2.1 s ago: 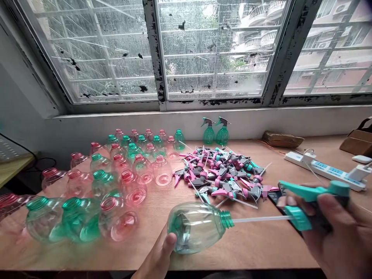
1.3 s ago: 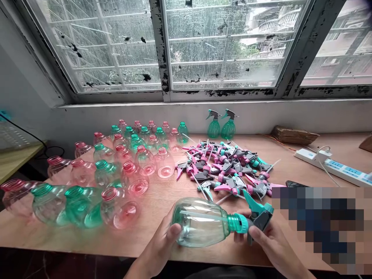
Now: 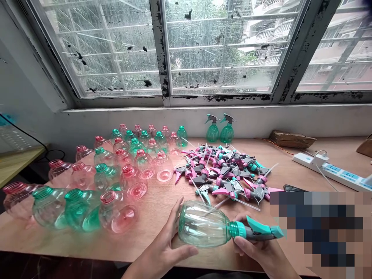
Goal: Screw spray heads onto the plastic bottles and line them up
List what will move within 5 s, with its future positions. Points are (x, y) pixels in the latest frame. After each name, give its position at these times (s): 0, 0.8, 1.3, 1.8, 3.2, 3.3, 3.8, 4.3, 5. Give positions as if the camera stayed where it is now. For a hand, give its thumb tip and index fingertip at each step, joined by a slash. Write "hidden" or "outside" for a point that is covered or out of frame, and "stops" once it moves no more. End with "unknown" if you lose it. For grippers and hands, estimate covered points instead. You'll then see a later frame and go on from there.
left hand: (196, 250)/(180, 197) (195, 251)/(183, 200) (196, 258)/(182, 200) (196, 257)/(184, 201) (197, 257)/(184, 200) (197, 259)/(187, 202) (196, 258)/(184, 201) (197, 257)/(181, 198) (197, 250)/(185, 199)

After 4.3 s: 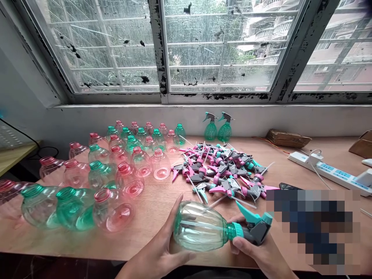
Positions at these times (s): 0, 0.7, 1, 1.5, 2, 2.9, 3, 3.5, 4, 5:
green plastic bottle: (201, 226) (200, 226) (200, 228) (200, 227) (202, 227) (203, 225) (203, 227) (206, 232) (204, 227) (202, 225)
left hand: (193, 255)/(178, 196) (193, 248)/(182, 197) (186, 247)/(182, 200) (191, 255)/(179, 198) (191, 255)/(179, 198) (193, 250)/(177, 196) (194, 263)/(183, 198) (190, 275)/(186, 204) (185, 263)/(178, 200) (185, 257)/(177, 197)
right hand: (233, 236)/(228, 225) (231, 236)/(228, 225) (231, 236)/(228, 224) (231, 235)/(228, 225) (231, 231)/(228, 222) (232, 229)/(227, 225) (232, 229)/(227, 226) (236, 227)/(232, 230) (233, 227)/(229, 226) (231, 229)/(227, 226)

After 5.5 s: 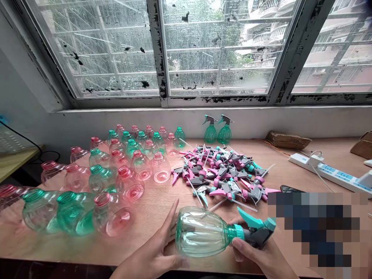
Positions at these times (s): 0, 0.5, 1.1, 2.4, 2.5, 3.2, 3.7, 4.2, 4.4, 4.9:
left hand: (187, 263)/(176, 200) (187, 267)/(178, 202) (183, 263)/(183, 208) (187, 264)/(179, 202) (185, 260)/(176, 201) (187, 262)/(182, 204) (186, 261)/(182, 205) (186, 262)/(181, 204) (188, 265)/(178, 203) (186, 263)/(179, 202)

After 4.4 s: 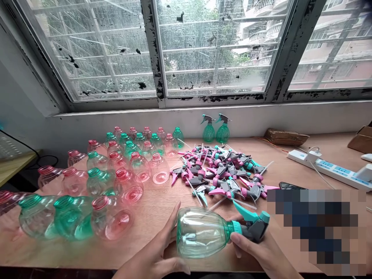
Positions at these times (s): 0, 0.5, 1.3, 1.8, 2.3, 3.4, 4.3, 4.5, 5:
left hand: (187, 267)/(177, 204) (186, 265)/(178, 204) (184, 263)/(181, 206) (184, 264)/(181, 205) (184, 262)/(180, 206) (185, 270)/(178, 205) (185, 261)/(178, 205) (182, 256)/(181, 207) (186, 262)/(183, 209)

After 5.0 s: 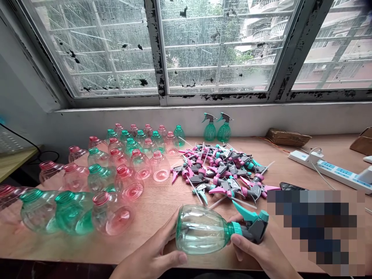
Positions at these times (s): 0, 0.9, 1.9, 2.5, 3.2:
teal and grey spray head: (253, 227) (254, 229) (253, 232) (252, 236) (255, 252)
left hand: (186, 257)/(184, 206) (179, 255)/(181, 204) (182, 259)/(180, 204) (184, 259)/(185, 207) (186, 261)/(176, 200)
right hand: (232, 232)/(226, 227) (231, 237)/(225, 228) (229, 238)/(227, 232) (226, 245)/(226, 235) (225, 249)/(224, 234)

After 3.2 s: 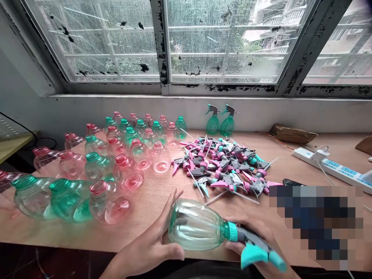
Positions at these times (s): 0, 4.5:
green plastic bottle: (196, 225) (239, 127)
teal and grey spray head: (256, 246) (242, 113)
left hand: (186, 253)/(176, 192) (199, 256)/(208, 228)

